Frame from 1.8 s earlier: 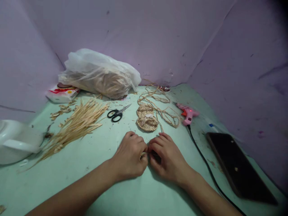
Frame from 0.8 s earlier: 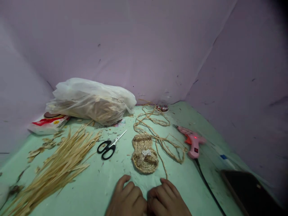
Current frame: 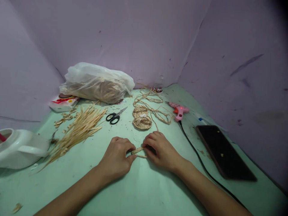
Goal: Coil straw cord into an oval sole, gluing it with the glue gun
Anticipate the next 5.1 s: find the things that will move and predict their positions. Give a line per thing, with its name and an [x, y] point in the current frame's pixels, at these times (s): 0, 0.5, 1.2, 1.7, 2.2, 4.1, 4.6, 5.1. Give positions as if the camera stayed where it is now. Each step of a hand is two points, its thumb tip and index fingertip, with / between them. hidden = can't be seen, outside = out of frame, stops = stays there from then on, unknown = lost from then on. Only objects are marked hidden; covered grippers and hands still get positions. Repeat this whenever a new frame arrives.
pink glue gun: [180, 110] [180, 110] [180, 110] [180, 110] [180, 110] [180, 110] [181, 108] [182, 138]
straw cord coiled into a narrow sole: [138, 151] [142, 148] [142, 146] [140, 148] [141, 148] [144, 146] stops
left hand: [133, 155]/[135, 154] [132, 152]/[133, 153] [131, 150]/[132, 152] stops
right hand: [146, 149]/[143, 149] [156, 138]/[153, 133] [164, 124]/[163, 124] [149, 144]/[147, 147] [152, 145]/[150, 146] [180, 149]/[176, 145] [176, 105]/[176, 106] [173, 153]/[170, 147]

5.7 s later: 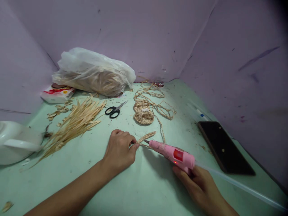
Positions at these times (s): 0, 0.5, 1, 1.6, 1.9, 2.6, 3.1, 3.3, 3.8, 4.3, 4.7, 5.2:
pink glue gun: [176, 157] [169, 155] [168, 155] [168, 155] [169, 154] [171, 153] [175, 151] [177, 150] [181, 149] [184, 147] [184, 147] [180, 152]
right hand: [173, 167]/[167, 162] [169, 166]/[166, 164] [168, 166]/[165, 161] [168, 167]/[165, 162] [168, 165]/[167, 164] [170, 164]/[171, 167] [172, 161]/[171, 160] [173, 161]/[172, 157] [177, 159]/[178, 164] [180, 159]/[182, 163] [180, 158]/[183, 164] [176, 162]/[177, 167]

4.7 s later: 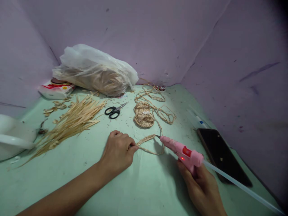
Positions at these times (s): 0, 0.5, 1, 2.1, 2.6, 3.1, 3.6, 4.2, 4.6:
pink glue gun: [184, 154] [180, 158] [169, 160] [172, 156] [189, 88] [180, 96] [169, 105] stops
right hand: [179, 165]/[181, 171] [175, 169]/[176, 173] [167, 172]/[163, 168] [170, 166]/[165, 162] [187, 89]/[183, 93] unknown

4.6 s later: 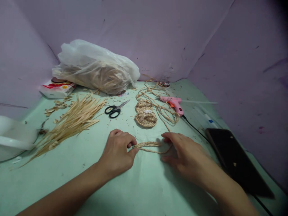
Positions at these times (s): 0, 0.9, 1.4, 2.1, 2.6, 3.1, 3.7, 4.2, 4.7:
right hand: [165, 156]/[161, 139] [159, 148]/[161, 143] [158, 147]/[156, 144] [166, 148]/[161, 153] [159, 149]/[155, 153] [158, 149]/[157, 155] [162, 150]/[161, 155] [170, 148]/[167, 152] [176, 142]/[173, 145]

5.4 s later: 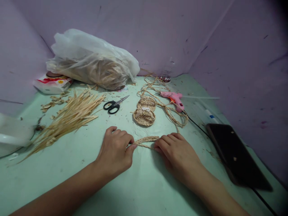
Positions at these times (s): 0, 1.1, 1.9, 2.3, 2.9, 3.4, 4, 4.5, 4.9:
straw cord coiled into a narrow sole: [147, 140] [148, 142] [148, 140] [147, 140] [148, 140] [146, 140] [143, 142] [141, 144] [140, 145]
left hand: [133, 144]/[133, 146] [133, 144]/[133, 148] [134, 143]/[133, 147] [134, 143]/[133, 147] [134, 144]/[133, 147] [134, 144]/[134, 147] [135, 144]/[134, 147] [136, 148]/[135, 144] [125, 152]/[126, 140]
right hand: [159, 146]/[156, 149] [166, 148]/[171, 153] [164, 143]/[163, 147] [163, 139]/[165, 143] [163, 142]/[166, 148] [156, 144]/[153, 144] [150, 144]/[149, 147] stops

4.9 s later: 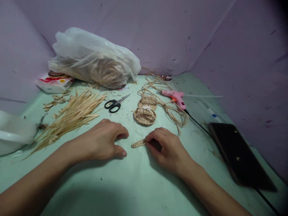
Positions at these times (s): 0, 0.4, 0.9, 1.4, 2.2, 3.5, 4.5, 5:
straw cord coiled into a narrow sole: [140, 143] [149, 142] [151, 142] [151, 143] [151, 143] [150, 143] [142, 144] [146, 145]
left hand: [126, 151]/[127, 139] [140, 143]/[142, 145] [141, 142]/[142, 145] [140, 143]/[142, 146] [138, 144]/[141, 146] [142, 142]/[147, 145] [132, 139]/[133, 140] [132, 144]/[132, 148]
right hand: [151, 143]/[148, 145] [150, 148]/[149, 141] [159, 148]/[161, 148] [160, 147]/[163, 151] [161, 143]/[162, 145] [159, 146]/[154, 144] [150, 144]/[153, 146] [160, 138]/[161, 140]

